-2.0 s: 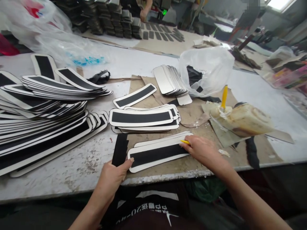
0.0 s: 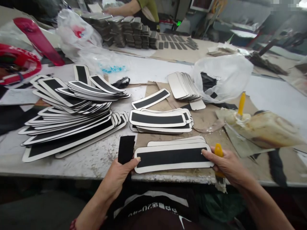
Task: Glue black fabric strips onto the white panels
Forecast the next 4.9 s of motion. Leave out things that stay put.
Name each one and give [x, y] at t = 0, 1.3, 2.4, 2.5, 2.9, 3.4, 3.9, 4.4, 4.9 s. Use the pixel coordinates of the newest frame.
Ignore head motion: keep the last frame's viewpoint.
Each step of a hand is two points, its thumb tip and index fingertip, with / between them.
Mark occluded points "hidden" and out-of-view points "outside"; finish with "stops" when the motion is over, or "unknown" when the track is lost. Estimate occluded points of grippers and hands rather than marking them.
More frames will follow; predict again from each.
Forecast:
yellow-handled glue brush: [220, 166] [213, 158] [202, 131] [198, 121] [228, 127] [186, 150] [197, 151] [219, 147] [197, 162]
bunch of black fabric strips: [126, 150] [122, 142] [116, 110] [122, 107] [115, 132] [141, 143] [143, 144] [142, 146] [142, 152]
white panel: [174, 158] [165, 148] [159, 117] stops
black fabric strip: [173, 157] [165, 148] [159, 116] [158, 116] [158, 118] stops
white panel: [177, 142] [177, 142] [177, 142] [177, 142] [177, 142] [177, 150] [174, 149] [174, 149] [181, 153]
left hand: [142, 157]/[138, 158] [139, 148]/[134, 149] [132, 113]/[125, 121] [135, 112]/[127, 119] [126, 140]/[115, 149] [151, 150]/[146, 165] [150, 154]/[145, 165] [151, 154]/[145, 168] [150, 162]/[153, 171]
right hand: [203, 151]/[211, 158] [199, 143]/[205, 151] [188, 114]/[194, 122] [186, 113]/[190, 119] [218, 117]/[211, 125] [190, 143]/[185, 144] [196, 146]/[195, 147] [217, 146]/[214, 145] [182, 159]/[180, 164]

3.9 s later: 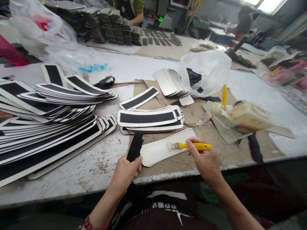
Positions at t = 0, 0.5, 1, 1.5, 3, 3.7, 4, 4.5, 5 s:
yellow-handled glue brush: [189, 146] [209, 140] [191, 158] [175, 162] [157, 146] [163, 148] [191, 137] [193, 135] [200, 132]
bunch of black fabric strips: [135, 148] [134, 149] [135, 157] [145, 170] [133, 148] [136, 146] [136, 147] stops
white panel: [168, 148] [168, 148] [175, 151] [175, 151] [171, 146] [171, 145] [169, 147] [167, 148] [170, 146]
black fabric strip: hidden hidden hidden hidden [154, 154] [156, 155] [167, 149] [166, 148] [168, 147]
left hand: [144, 157]/[140, 169] [145, 156]/[140, 172] [144, 166]/[149, 174] [162, 176]/[165, 185] [145, 156]/[140, 171] [147, 153]/[141, 167] [148, 155]/[140, 170] stops
right hand: [188, 142]/[187, 142] [208, 139]/[205, 138] [177, 158]/[176, 163] [158, 169]/[163, 172] [151, 151]/[156, 154] [162, 151]/[165, 151] [186, 139]/[189, 141] [181, 137]/[183, 137] [187, 134]/[191, 131]

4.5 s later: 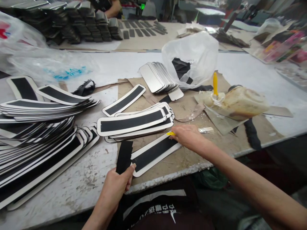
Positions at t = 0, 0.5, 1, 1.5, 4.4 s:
yellow-handled glue brush: [185, 132] [192, 128] [193, 134] [206, 151] [203, 164]
bunch of black fabric strips: [124, 158] [125, 157] [124, 157] [118, 161] hidden
white panel: [156, 152] [159, 150] [159, 149] [163, 152] [152, 161]
black fabric strip: [156, 152] [158, 150] [159, 149] [163, 151] [152, 160]
left hand: [136, 163]/[130, 183] [137, 162]/[130, 183] [136, 161]/[130, 182] [131, 166]/[127, 177] unknown
right hand: [171, 137]/[175, 136] [178, 133]/[182, 129] [191, 134]/[186, 131] [187, 136]/[193, 140] [198, 133]/[198, 140]

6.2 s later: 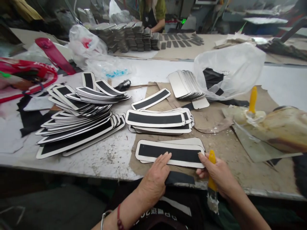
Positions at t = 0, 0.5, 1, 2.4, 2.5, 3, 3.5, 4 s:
yellow-handled glue brush: [212, 180] [211, 179] [214, 184] [211, 189] [211, 190] [208, 193] [205, 187] [211, 182]
bunch of black fabric strips: [178, 179] [148, 167] [105, 150] [113, 156] [113, 156] [112, 152] [111, 153] [115, 151]
white panel: [170, 154] [171, 154] [171, 156] [168, 163] [168, 163] [167, 163] [166, 159] [159, 159]
black fabric strip: [170, 154] [171, 154] [171, 156] [168, 163] [168, 163] [167, 163] [166, 158] [159, 159]
left hand: [159, 178]/[173, 173] [133, 166]/[147, 160] [120, 152]/[122, 154] [125, 162]/[127, 159] [125, 160]/[127, 159] [123, 155]/[127, 153] [125, 155]/[128, 158] [131, 156]/[130, 151]
right hand: [197, 154]/[199, 160] [195, 154]/[198, 160] [197, 157]/[199, 162] [194, 164]/[198, 171] [194, 164]/[198, 175] [193, 166]/[197, 181] [198, 156]/[201, 170] [203, 151]/[200, 163]

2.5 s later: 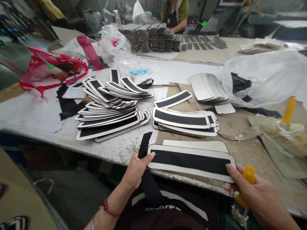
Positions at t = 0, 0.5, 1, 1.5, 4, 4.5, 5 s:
yellow-handled glue brush: [244, 194] [243, 196] [240, 190] [246, 187] outside [207, 156] [222, 155]
bunch of black fabric strips: [144, 147] [142, 143] [143, 144] [145, 143] [163, 138] [163, 139] [159, 141]
white panel: [191, 162] [190, 162] [191, 158] [182, 156] [179, 117] stops
black fabric strip: [191, 162] [190, 162] [191, 157] [182, 156] [179, 117] stops
white panel: [195, 145] [195, 145] [195, 145] [195, 145] [203, 149] [200, 149] [192, 150]
left hand: [156, 152]/[155, 152] [152, 147]/[154, 146] [156, 148]/[157, 151] [160, 150]/[156, 145] [172, 146]/[166, 154] [170, 147]/[166, 155] [166, 148]/[164, 155]
right hand: [225, 166]/[226, 178] [226, 168]/[228, 183] [232, 159]/[233, 173] [237, 155]/[230, 167] outside [213, 148]/[205, 152] [225, 151]/[220, 153]

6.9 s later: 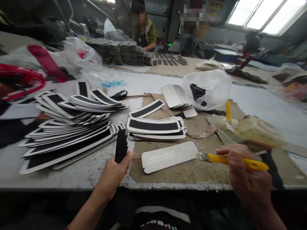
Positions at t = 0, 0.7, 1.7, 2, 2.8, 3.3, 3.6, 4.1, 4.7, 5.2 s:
yellow-handled glue brush: [230, 161] [181, 169] [175, 156] [156, 153] [169, 155] [193, 146] [192, 146] [191, 146] [191, 146] [205, 144]
bunch of black fabric strips: [121, 146] [149, 174] [125, 164] [132, 153] stops
white panel: [170, 157] [170, 157] [164, 156] [165, 152] [167, 153] [169, 153] [170, 152] stops
black fabric strip: hidden [162, 170] [170, 168] [155, 162] [162, 161] [167, 158] [167, 158] [166, 158] [167, 158] [169, 157]
left hand: [134, 153]/[133, 158] [167, 185]/[169, 188] [141, 166]/[141, 167] [144, 161]/[140, 172] [145, 162]/[141, 176] stops
right hand: [232, 153]/[220, 154] [169, 167]/[168, 175] [165, 160]/[172, 166] [152, 157]/[156, 160] [167, 159]/[171, 160] [189, 146]/[192, 148] [188, 147]/[192, 148] [186, 148]/[191, 148] [187, 148]/[190, 149] [197, 141]/[200, 151]

